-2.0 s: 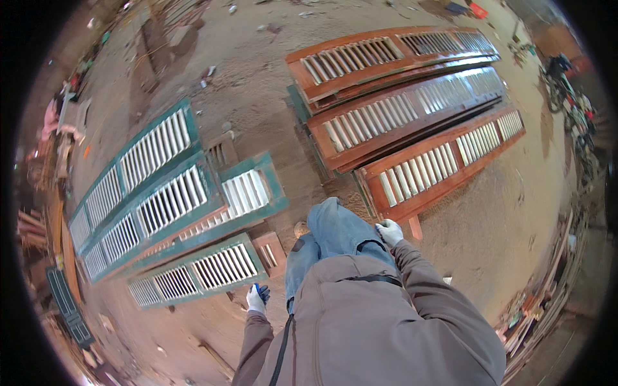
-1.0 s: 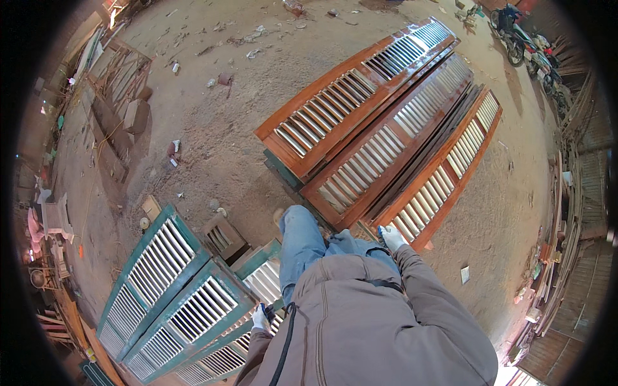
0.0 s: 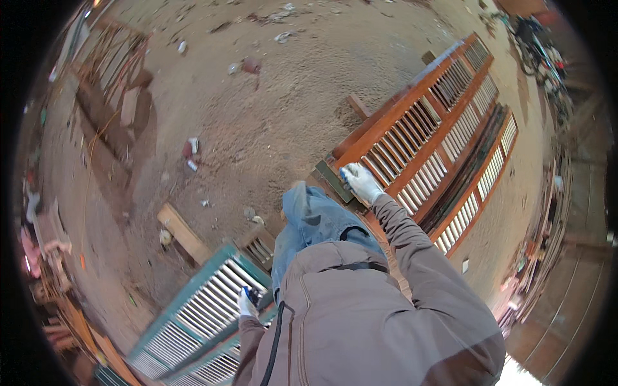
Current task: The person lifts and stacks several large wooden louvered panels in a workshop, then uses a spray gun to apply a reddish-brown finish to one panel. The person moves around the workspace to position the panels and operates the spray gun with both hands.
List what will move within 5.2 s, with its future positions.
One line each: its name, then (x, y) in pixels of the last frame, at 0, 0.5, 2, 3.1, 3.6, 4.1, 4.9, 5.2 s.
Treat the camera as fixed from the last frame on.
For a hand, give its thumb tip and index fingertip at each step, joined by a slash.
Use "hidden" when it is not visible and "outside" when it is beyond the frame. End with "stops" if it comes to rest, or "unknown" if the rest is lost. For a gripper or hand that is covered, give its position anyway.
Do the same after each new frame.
reddish-brown varnished louvered panel: (451, 84) (451, 84) (451, 84) (451, 84) (451, 84) (451, 84) (453, 99) (449, 99)
left hand: (243, 286)/(247, 284) (221, 226)/(226, 228) (310, 75)/(309, 72) (389, 31)/(385, 35) (405, 35)/(399, 38) (467, 64)/(464, 63) (458, 47)/(455, 54) (456, 46)/(452, 53)
right hand: (343, 172)/(345, 175) (358, 158)/(359, 163) (212, 282)/(208, 276) (413, 125)/(408, 124) (424, 118)/(419, 117) (441, 115)/(434, 123) stops

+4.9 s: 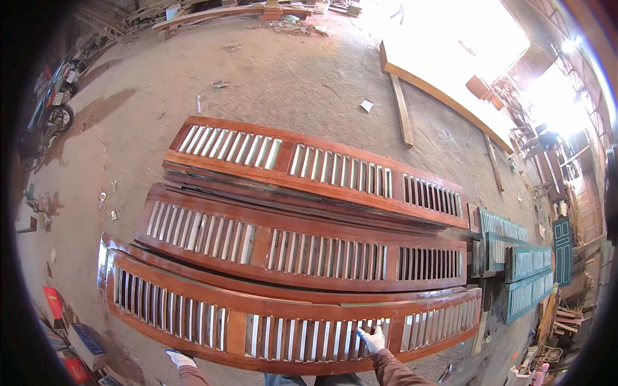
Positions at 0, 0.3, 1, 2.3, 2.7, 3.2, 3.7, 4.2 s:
reddish-brown varnished louvered panel: (314, 340) (316, 342) (309, 341) (305, 333) (299, 331) (302, 327) (324, 298) (318, 317)
left hand: (163, 347)/(172, 338) (163, 348)/(173, 339) (161, 341)/(168, 338) (171, 345)/(176, 338) (166, 331)/(185, 334) (172, 320)/(183, 327) (194, 329)/(193, 340) outside/(206, 383)
right hand: (358, 331)/(369, 330) (357, 334)/(372, 329) (357, 334)/(373, 326) (374, 320)/(379, 317) (372, 313)/(376, 310) (374, 310)/(377, 309) (379, 294)/(391, 282) (364, 332)/(383, 322)

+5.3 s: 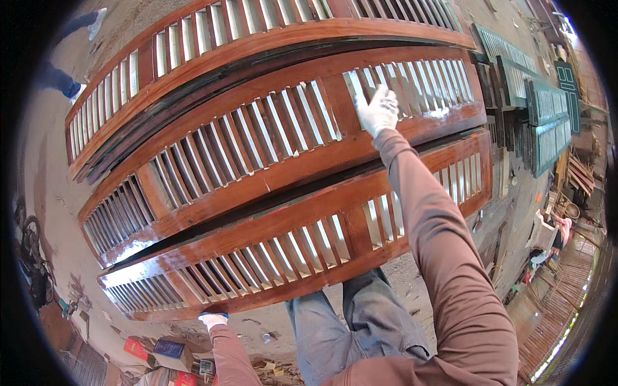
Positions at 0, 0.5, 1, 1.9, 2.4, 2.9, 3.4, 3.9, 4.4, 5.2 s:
reddish-brown varnished louvered panel: (246, 140) (250, 139) (234, 146) stops
reddish-brown varnished louvered panel: (266, 265) (266, 265) (266, 265) (266, 265) (258, 255) (268, 251) (265, 252) (269, 254) (269, 254) (260, 241)
left hand: (220, 307)/(217, 308) (219, 307)/(216, 306) (200, 309)/(206, 300) (188, 288)/(173, 297) (182, 297)/(193, 294) (192, 301)/(191, 295) (185, 300)/(188, 293) (192, 301)/(195, 293) (193, 300)/(197, 290) (193, 312)/(194, 302)
right hand: (356, 99)/(380, 87) (370, 96)/(394, 94) (381, 110)/(399, 101) (367, 210)/(385, 196) (358, 225)/(364, 211) (366, 214)/(397, 202) (374, 204)/(396, 196) (380, 201)/(401, 189) (379, 199)/(395, 184) (393, 152)/(396, 134)

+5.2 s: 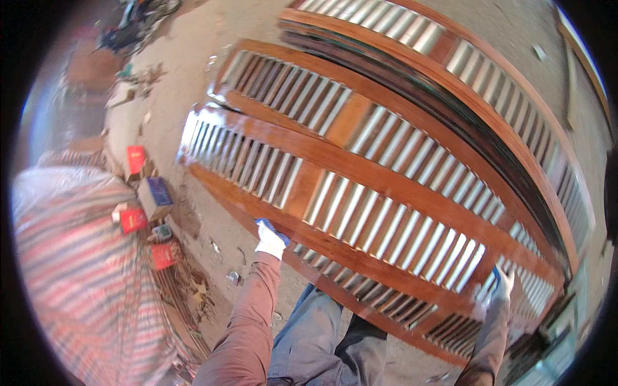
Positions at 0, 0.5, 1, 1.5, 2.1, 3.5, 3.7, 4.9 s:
reddish-brown varnished louvered panel: (396, 232) (403, 220) (412, 199) (459, 154) stops
left hand: (262, 212)/(274, 207) (260, 209)/(272, 201) (260, 192)/(274, 186) (322, 298)/(317, 278) (292, 262)/(281, 267) outside outside outside
right hand: (499, 265)/(507, 258) (500, 265)/(507, 262) (500, 267)/(508, 261) (414, 346)/(425, 351) (310, 379)/(308, 376) outside outside outside

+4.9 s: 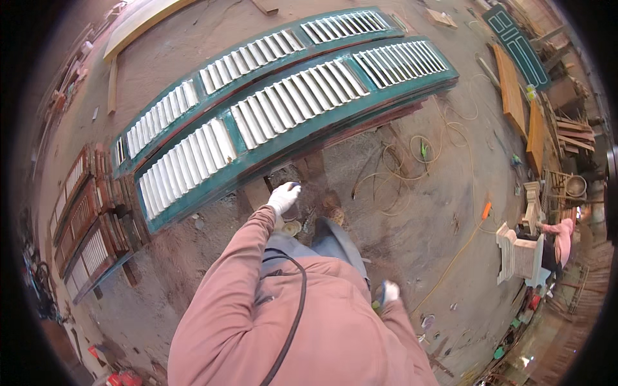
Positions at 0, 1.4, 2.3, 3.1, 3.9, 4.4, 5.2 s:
green and white louvered panel with brown back: (299, 98) (286, 110) (289, 102) (282, 105) (310, 84) (322, 89) (297, 90)
left hand: (303, 192)/(301, 191) (261, 167)/(269, 163) (260, 148)/(267, 148) (228, 170)/(227, 167) (234, 140)/(233, 141) (228, 121)/(227, 131) (226, 138)/(210, 144)
right hand: (383, 289)/(385, 289) (375, 100)/(363, 98) (382, 94)/(368, 85) (389, 93)/(368, 81) (409, 67)/(388, 58) (402, 46)/(384, 45) (356, 30)/(348, 33)

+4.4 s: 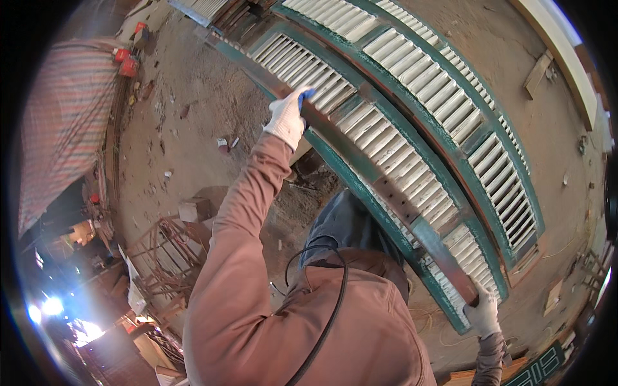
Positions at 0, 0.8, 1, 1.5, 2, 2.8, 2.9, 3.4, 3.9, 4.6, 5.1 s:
green and white louvered panel with brown back: (386, 198) (416, 168) (412, 174) (389, 184) (382, 195) (382, 186) (381, 187) (391, 178) stops
green and white louvered panel with brown back: (425, 82) (425, 82) (425, 82) (425, 82) (425, 82) (425, 82) (425, 82) (423, 89) (425, 89) (423, 91) (444, 85)
left hand: (306, 92)/(303, 95) (328, 95)/(316, 81) (330, 96)/(323, 82) (318, 110)/(308, 95) (314, 114)/(306, 98) (312, 113)/(304, 95) (312, 115)/(305, 97) (353, 84)/(341, 91) (387, 70)/(377, 83) (390, 54)/(386, 62) (427, 28)/(419, 36)
right hand: (470, 305)/(473, 280) (507, 231)/(503, 221) (498, 226)/(493, 226) (482, 225)/(482, 231) (471, 223)/(475, 228) (468, 196)/(481, 183) (466, 183)/(484, 168) (462, 193)/(480, 168) (473, 183)/(479, 166) (477, 207)/(489, 180) (493, 124)/(506, 95)

